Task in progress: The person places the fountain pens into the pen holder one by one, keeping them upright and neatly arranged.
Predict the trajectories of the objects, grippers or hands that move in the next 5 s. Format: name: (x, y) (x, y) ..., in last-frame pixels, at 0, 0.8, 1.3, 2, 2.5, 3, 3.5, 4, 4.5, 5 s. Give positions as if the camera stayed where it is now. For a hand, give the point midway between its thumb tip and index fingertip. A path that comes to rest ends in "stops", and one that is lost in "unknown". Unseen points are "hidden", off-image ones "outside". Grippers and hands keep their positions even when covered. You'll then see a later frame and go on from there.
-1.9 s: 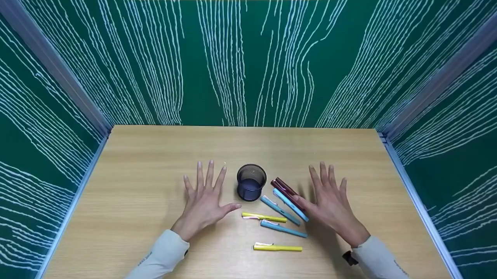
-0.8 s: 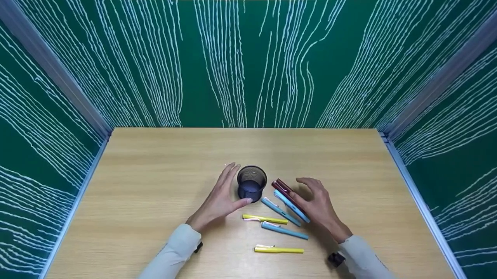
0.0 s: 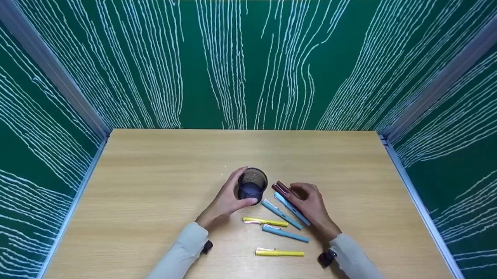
dark red fountain pen: (290, 192) (292, 193) (292, 192) (296, 191) (301, 189) (298, 183) (291, 179) (280, 173) (271, 171) (262, 175)
right hand: (299, 188) (297, 188) (297, 188) (301, 185) (305, 181) (306, 176) (301, 170) (292, 166) (285, 164) (274, 171)

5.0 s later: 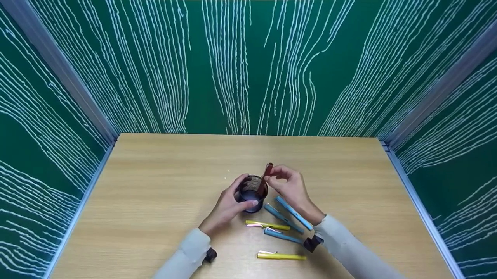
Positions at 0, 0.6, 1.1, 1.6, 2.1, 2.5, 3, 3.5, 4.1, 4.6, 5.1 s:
dark red fountain pen: (264, 179) (258, 190) (257, 192) (261, 193) (257, 187) stops
right hand: (276, 174) (269, 186) (267, 189) (275, 182) (287, 179) (292, 186) (296, 192) (297, 195) stops

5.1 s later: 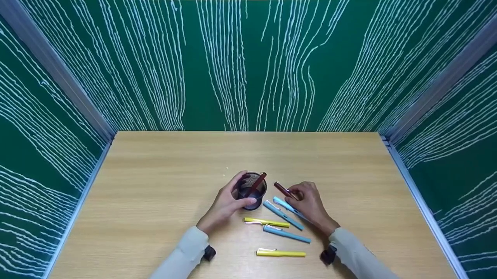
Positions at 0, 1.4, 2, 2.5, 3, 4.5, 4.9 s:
dark red fountain pen: (290, 195) (296, 191) (298, 187) (295, 183) (290, 184) (271, 183) (267, 186)
right hand: (296, 194) (301, 188) (307, 182) (304, 179) (300, 179) (282, 182) (276, 185)

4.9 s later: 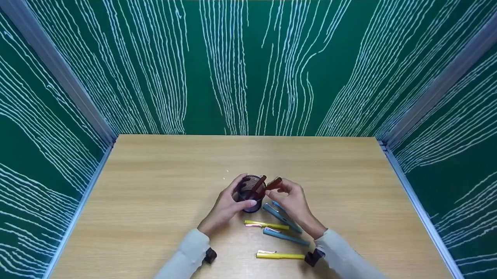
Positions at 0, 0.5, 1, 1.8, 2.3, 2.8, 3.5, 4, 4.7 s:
right hand: (276, 188) (275, 189) (275, 189) (283, 195) (288, 202) (295, 205) stops

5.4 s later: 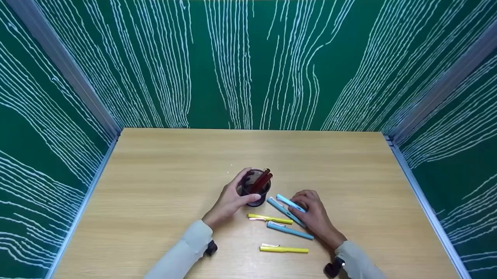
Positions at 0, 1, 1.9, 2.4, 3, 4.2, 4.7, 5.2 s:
light blue fountain pen: (294, 205) (296, 200) (300, 181) (297, 180) (288, 178) (269, 174) (271, 182) (270, 184)
right hand: (298, 204) (301, 197) (307, 180) (304, 176) (297, 174) (278, 171) (283, 181) (282, 183)

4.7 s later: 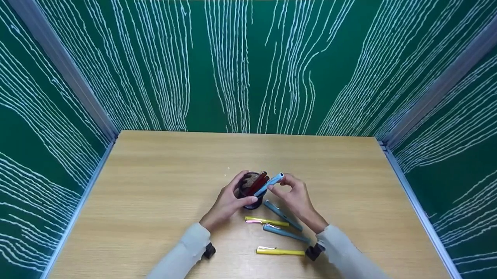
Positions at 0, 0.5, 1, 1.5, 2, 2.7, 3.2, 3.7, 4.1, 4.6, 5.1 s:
right hand: (280, 184) (278, 186) (278, 186) (279, 188) (284, 196) (289, 204) (287, 208) stops

